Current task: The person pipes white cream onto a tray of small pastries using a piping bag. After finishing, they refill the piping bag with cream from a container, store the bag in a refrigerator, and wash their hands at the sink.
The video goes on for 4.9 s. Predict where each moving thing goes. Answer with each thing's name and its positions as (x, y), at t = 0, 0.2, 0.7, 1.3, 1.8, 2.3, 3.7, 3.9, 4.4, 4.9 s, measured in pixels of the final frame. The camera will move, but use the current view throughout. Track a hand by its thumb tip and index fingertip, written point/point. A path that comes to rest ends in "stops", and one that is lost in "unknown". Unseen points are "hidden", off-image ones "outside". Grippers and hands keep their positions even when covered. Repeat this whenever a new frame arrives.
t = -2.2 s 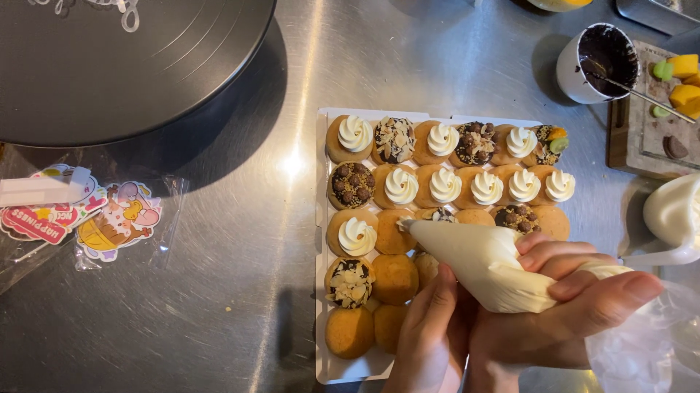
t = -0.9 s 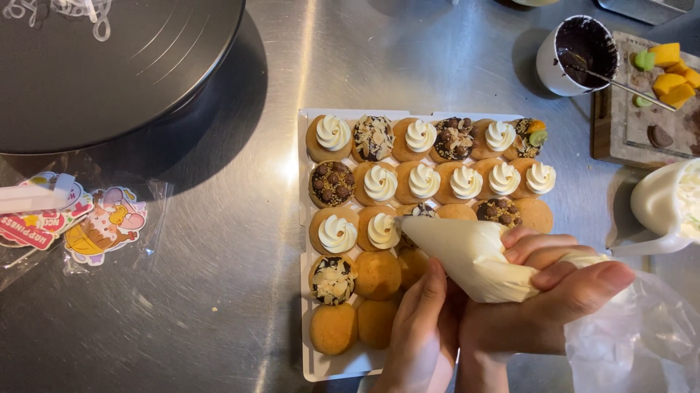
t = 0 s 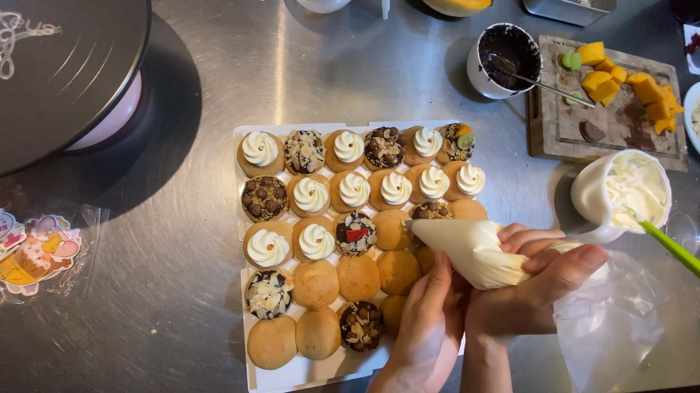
piping bag of white cream: (492, 255) (492, 253) (484, 262) (486, 274) (499, 267) (559, 260) (555, 266) (564, 270) (574, 255) (527, 266)
left hand: (440, 254)/(473, 238) (438, 253)/(475, 237) (429, 264)/(460, 242) (434, 274)/(468, 260) (445, 267)/(481, 251) (502, 267)/(512, 266) (496, 268)/(512, 261) (505, 273)/(524, 264) (520, 256)/(554, 252) (466, 279)/(472, 249)
right hand: (599, 263)/(535, 272) (602, 260)/(538, 269) (597, 274)/(529, 280) (600, 281)/(535, 296) (616, 279)/(550, 288) outside/(636, 276) outside/(615, 279) outside/(624, 283) outside/(635, 271) (679, 266)/(592, 277)

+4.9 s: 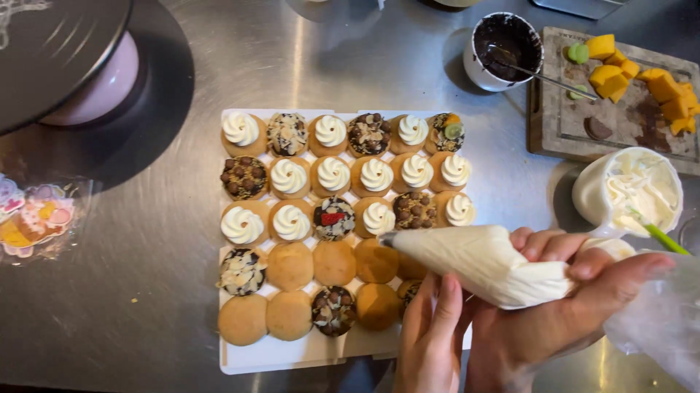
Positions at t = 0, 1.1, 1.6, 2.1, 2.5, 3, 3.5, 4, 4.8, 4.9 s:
piping bag of white cream: (509, 267) (390, 297) (375, 310) (377, 324) (395, 318) (422, 307) (434, 306) (422, 304) (424, 323) (422, 325)
left hand: (448, 279)/(461, 249) (354, 297)/(387, 275) (342, 310)/(380, 291) (343, 319)/(392, 300) (363, 316)/(392, 294) (377, 305)/(414, 302) (397, 302)/(432, 294) (389, 303)/(422, 286) (383, 320)/(425, 308) (385, 320)/(428, 308)
right hand: (663, 271)/(573, 281) (458, 353)/(421, 323) (437, 360)/(406, 331) (439, 380)/(407, 344) (388, 327)/(422, 333) (519, 374)/(485, 336) (524, 353)/(477, 324) (507, 356)/(465, 326) (452, 312)/(534, 359) (377, 305)/(518, 353)

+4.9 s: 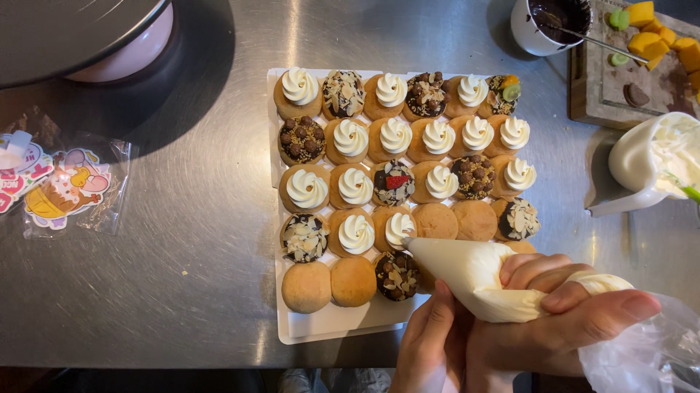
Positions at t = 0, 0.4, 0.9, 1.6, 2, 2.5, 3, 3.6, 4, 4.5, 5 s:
piping bag of white cream: (494, 283) (508, 275) (547, 263) (544, 261) (534, 267) (530, 282) (537, 282) (570, 272) (577, 274) (576, 262) (568, 272)
left hand: (442, 284)/(482, 271) (452, 276)/(482, 261) (492, 268)/(523, 252) (483, 263)/(514, 256) (474, 269)/(510, 265) (468, 283)/(499, 279) (477, 282)/(507, 274) (522, 277)/(539, 250) (518, 273)/(553, 269) (514, 260)/(548, 258) (505, 272)/(535, 263)
right hand: (458, 263)/(637, 294) (638, 296)/(582, 281) outside/(629, 284) (695, 291)/(618, 271) (693, 300)/(612, 278) (501, 265)/(689, 289) (517, 263)/(694, 300) outside/(656, 302) outside/(664, 282) outside/(663, 280) outside/(674, 283)

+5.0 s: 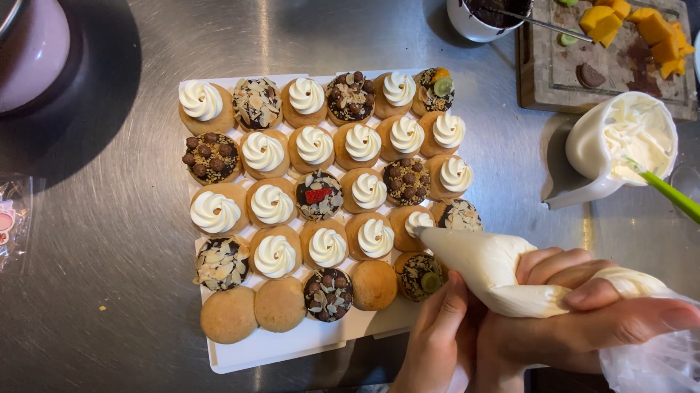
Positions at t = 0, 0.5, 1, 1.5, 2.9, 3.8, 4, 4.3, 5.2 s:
piping bag of white cream: (512, 276) (516, 285) (526, 280) (527, 271) (321, 337) (320, 357) (326, 358) (338, 344) (385, 325)
left hand: (457, 276)/(489, 264) (458, 281)/(499, 269) (469, 277)/(502, 267) (468, 283)/(487, 239) (301, 334)/(351, 302) (295, 354)/(350, 331) (299, 357)/(357, 328) (314, 344)/(365, 319) (352, 318)/(392, 296)
right hand: (634, 309)/(613, 286) (594, 306)/(640, 287) (560, 293)/(652, 278) (689, 333)/(619, 302) outside/(353, 373) outside outside outside/(376, 384) outside/(432, 372)

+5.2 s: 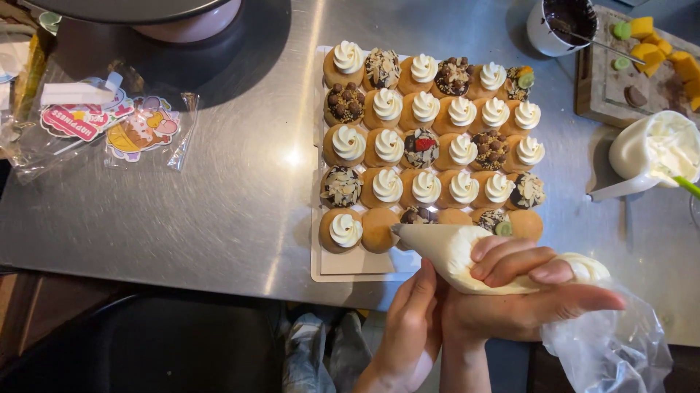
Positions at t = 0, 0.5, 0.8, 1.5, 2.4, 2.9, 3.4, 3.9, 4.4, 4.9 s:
piping bag of white cream: (472, 260) (469, 252) (465, 253) (461, 269) (476, 255) (556, 272) (539, 267) (536, 262) (529, 275) (539, 282)
left hand: (428, 264)/(461, 253) (428, 257)/(461, 248) (423, 259)/(454, 248) (420, 275)/(456, 264) (430, 263)/(461, 254) (510, 273)/(537, 260) (489, 271)/(522, 265) (484, 266)/(516, 258) (480, 279)/(514, 275) (486, 284)/(522, 279)
right hand: (604, 316)/(531, 279) (599, 300)/(532, 268) (594, 301)/(528, 270) (597, 324)/(524, 290) (607, 303)/(537, 277) outside/(661, 290) (687, 329)/(621, 278) (687, 327)/(619, 278) (687, 335)/(614, 295) (699, 340)/(618, 303)

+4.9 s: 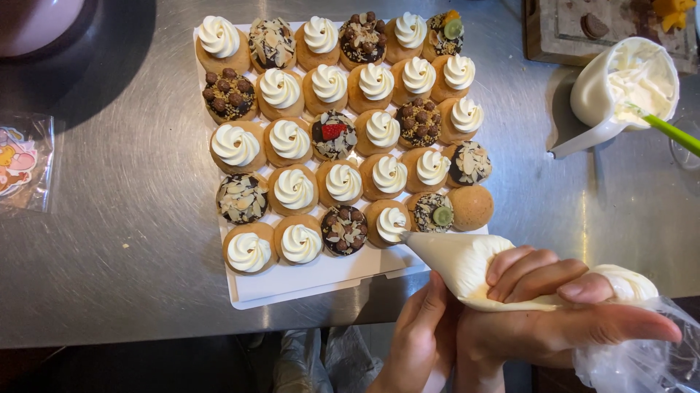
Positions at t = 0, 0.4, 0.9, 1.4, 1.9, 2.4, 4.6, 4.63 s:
piping bag of white cream: (486, 272) (491, 255) (565, 253) (563, 253) (556, 244) (552, 256) outside outside
left hand: (438, 275)/(479, 263) (441, 261)/(481, 246) (507, 257)/(542, 246) (512, 252)/(550, 251) (504, 247)/(543, 241) (499, 258)/(534, 250) unknown
right hand: (648, 349)/(567, 293) (652, 327)/(570, 280) outside/(689, 268) outside/(659, 266) outside/(668, 269) outside/(665, 271) outside outside

